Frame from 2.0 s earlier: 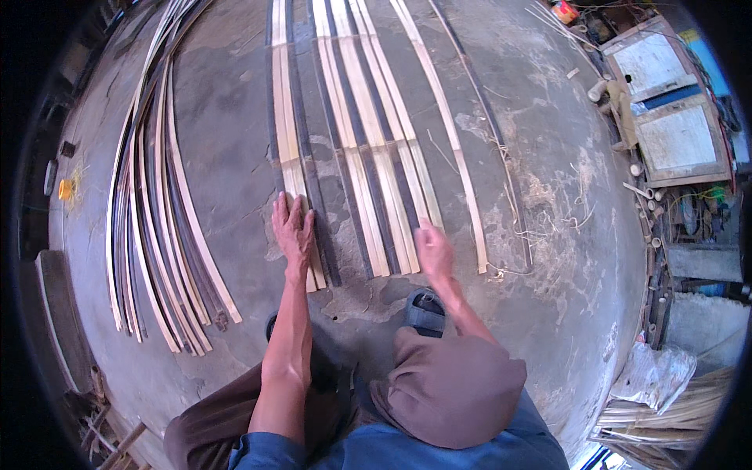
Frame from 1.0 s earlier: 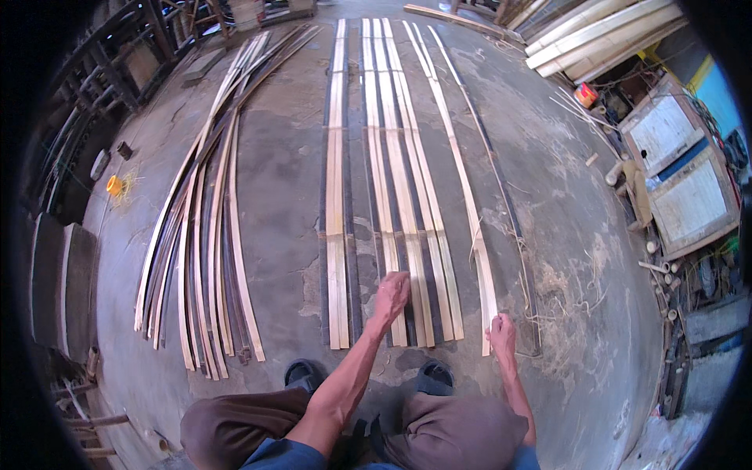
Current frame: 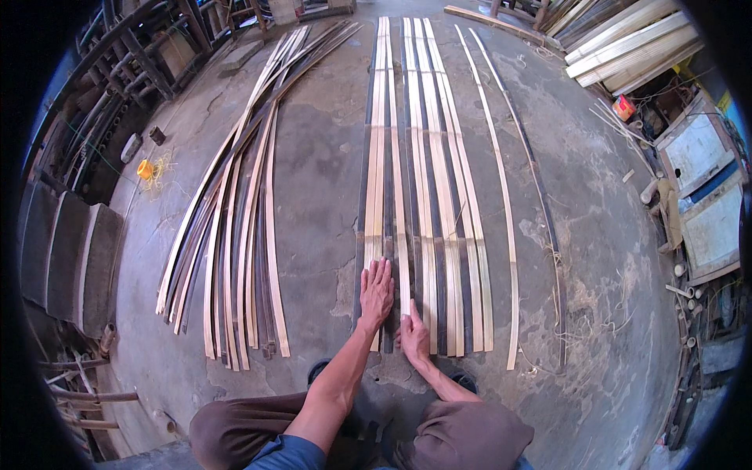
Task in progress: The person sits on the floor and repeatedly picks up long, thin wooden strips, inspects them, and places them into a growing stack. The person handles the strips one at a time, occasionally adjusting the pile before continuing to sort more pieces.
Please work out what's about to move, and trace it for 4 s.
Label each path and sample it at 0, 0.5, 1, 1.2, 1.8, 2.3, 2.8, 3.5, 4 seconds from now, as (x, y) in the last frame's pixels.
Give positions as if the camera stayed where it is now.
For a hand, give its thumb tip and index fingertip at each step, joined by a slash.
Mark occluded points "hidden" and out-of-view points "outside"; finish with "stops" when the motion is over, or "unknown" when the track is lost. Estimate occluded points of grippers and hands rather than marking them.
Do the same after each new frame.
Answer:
pale bamboo strip: (504, 184) (504, 184) (504, 184) (504, 184) (494, 177) (410, 183) (406, 182) (405, 183) (427, 188)
left hand: (391, 280)/(387, 262) (394, 280)/(389, 261) (400, 282)/(396, 263) (395, 284)/(393, 265) (397, 283)/(394, 263) (399, 283)/(397, 264) (399, 284)/(397, 265) (408, 288)/(403, 266) (400, 285)/(396, 264)
right hand: (403, 316)/(413, 300) (401, 319)/(410, 299) (401, 321)/(407, 303) (472, 315)/(486, 303) (495, 327)/(497, 323) (413, 305)/(413, 303) (409, 313)/(419, 295) (403, 314)/(414, 292) (474, 323)/(480, 313)

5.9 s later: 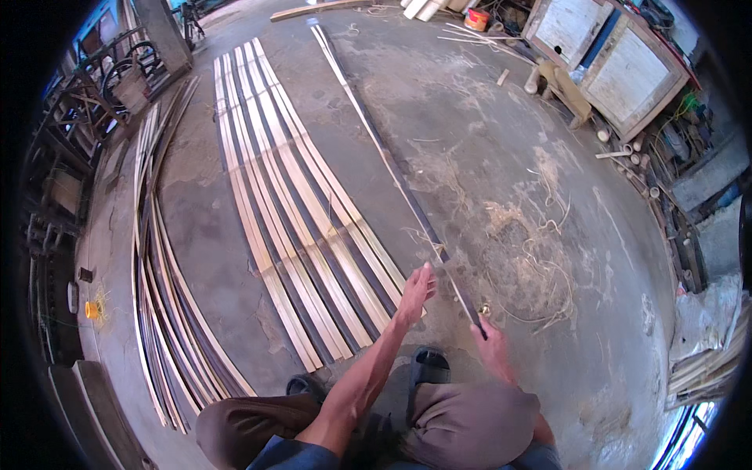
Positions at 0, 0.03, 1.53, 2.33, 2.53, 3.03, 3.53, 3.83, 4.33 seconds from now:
dark-skinned split bamboo strip: (395, 174) (396, 176) (440, 171) (434, 170) (414, 161) (415, 186) (396, 164) (414, 186) (432, 175)
left hand: (432, 278)/(430, 273) (435, 275)/(433, 271) (486, 232)/(476, 222) (509, 259)/(500, 250) (510, 245)/(492, 249) (485, 235)/(478, 245) (502, 262)/(500, 258) (498, 326)/(498, 324) (477, 367)/(482, 369)
right hand: (479, 329)/(484, 315) (476, 331)/(481, 317) (555, 349)/(551, 335) (626, 354)/(619, 305) (636, 267)/(594, 245) (507, 107)/(485, 127) (615, 315)/(602, 299) (561, 327)/(566, 315) (481, 288)/(489, 280)

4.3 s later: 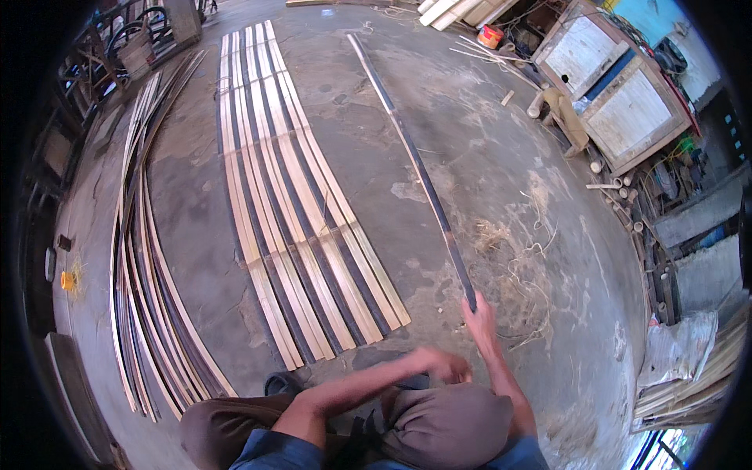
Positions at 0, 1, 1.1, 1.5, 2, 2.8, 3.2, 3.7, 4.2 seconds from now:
dark-skinned split bamboo strip: (428, 188) (459, 220) (484, 229) (536, 308) (413, 190) (407, 220) (383, 217) (525, 370) (428, 253)
left hand: (454, 379)/(459, 380) (495, 236)/(502, 244) (521, 262)/(522, 266) (552, 315)/(543, 309) (433, 223)/(435, 246) (375, 230)/(404, 224) (369, 203)/(403, 217) (527, 352)/(531, 343) (446, 284)/(453, 303)
right hand: (464, 303)/(471, 295) (458, 345)/(464, 332) (459, 344)/(465, 330) (460, 344)/(464, 333) (473, 340)/(471, 332) (461, 325)/(458, 338) (443, 345)/(441, 344) (448, 333)/(442, 330) (475, 263)/(469, 258)

